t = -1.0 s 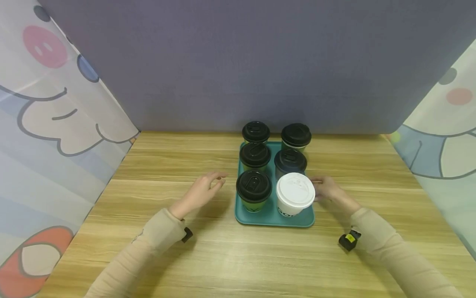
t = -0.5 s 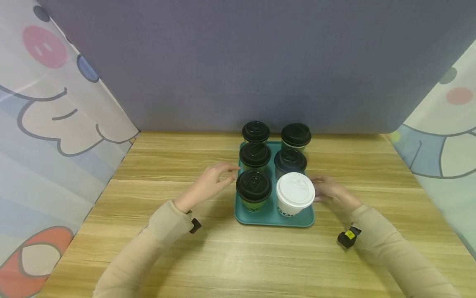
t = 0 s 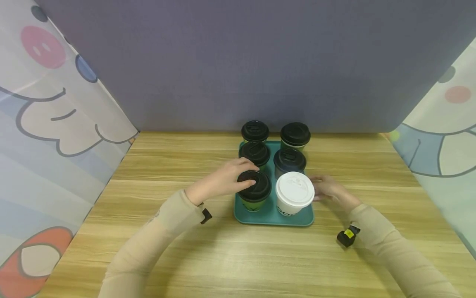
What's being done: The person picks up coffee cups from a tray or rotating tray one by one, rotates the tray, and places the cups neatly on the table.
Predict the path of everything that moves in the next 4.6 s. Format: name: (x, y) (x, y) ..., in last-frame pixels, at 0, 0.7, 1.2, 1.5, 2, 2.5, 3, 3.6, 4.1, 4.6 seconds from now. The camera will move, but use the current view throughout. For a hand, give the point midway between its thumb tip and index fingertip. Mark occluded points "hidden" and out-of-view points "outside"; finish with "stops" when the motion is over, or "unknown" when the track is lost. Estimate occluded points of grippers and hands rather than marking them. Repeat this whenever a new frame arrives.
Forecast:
green paper cup with black lid: (254, 191) (253, 191) (254, 191) (252, 191) (242, 186) (226, 175) (208, 162) (193, 152) (178, 149) (170, 144)
left hand: (257, 178) (268, 194) (267, 196) (266, 197) (256, 193) (238, 178) (218, 160) (200, 147) (185, 141) (172, 135)

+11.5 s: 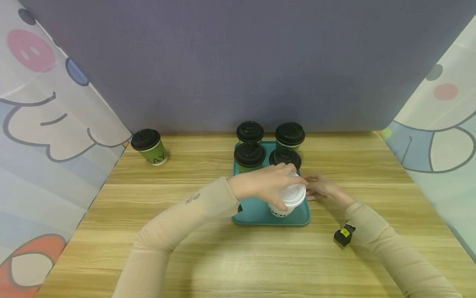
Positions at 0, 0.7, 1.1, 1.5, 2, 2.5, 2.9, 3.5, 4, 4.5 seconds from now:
white paper cup with white lid: (286, 195) (271, 195) (260, 197) (243, 195) (222, 184) (209, 169) (203, 159) (198, 149) (197, 146) (197, 144)
left hand: (300, 201) (282, 202) (271, 205) (252, 201) (226, 187) (210, 166) (204, 154) (200, 142) (201, 137) (201, 134)

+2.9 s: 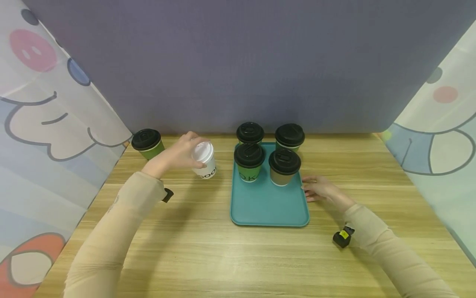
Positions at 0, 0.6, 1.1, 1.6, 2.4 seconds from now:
white paper cup with white lid: (203, 160) (198, 150) (197, 146) stops
left hand: (204, 154) (201, 142) (201, 138) (201, 135) (200, 134)

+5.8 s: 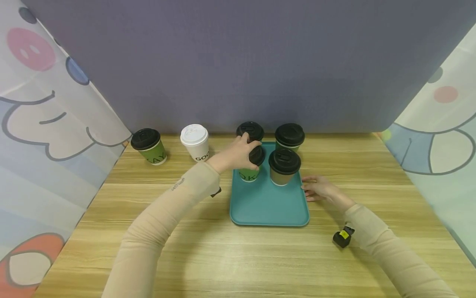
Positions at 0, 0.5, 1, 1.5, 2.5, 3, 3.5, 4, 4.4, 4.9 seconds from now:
green paper cup with black lid: (249, 161) (249, 162) (246, 162) (238, 162) (203, 167) (183, 170) (168, 169) (151, 170) (142, 170) (137, 171)
left hand: (261, 156) (260, 157) (257, 158) (245, 158) (207, 163) (184, 164) (167, 163) (148, 163) (138, 162) (132, 163)

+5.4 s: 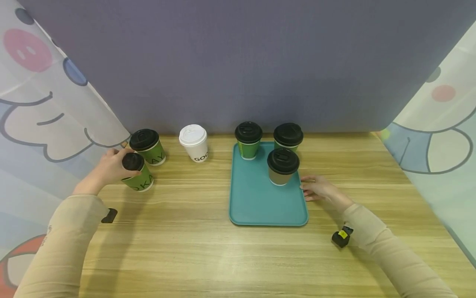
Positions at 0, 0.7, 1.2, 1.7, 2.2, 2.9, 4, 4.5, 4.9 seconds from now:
left hand: (130, 163) (131, 154) (148, 148) (174, 146) (198, 145) (227, 146) (276, 153) (292, 158) (299, 163)

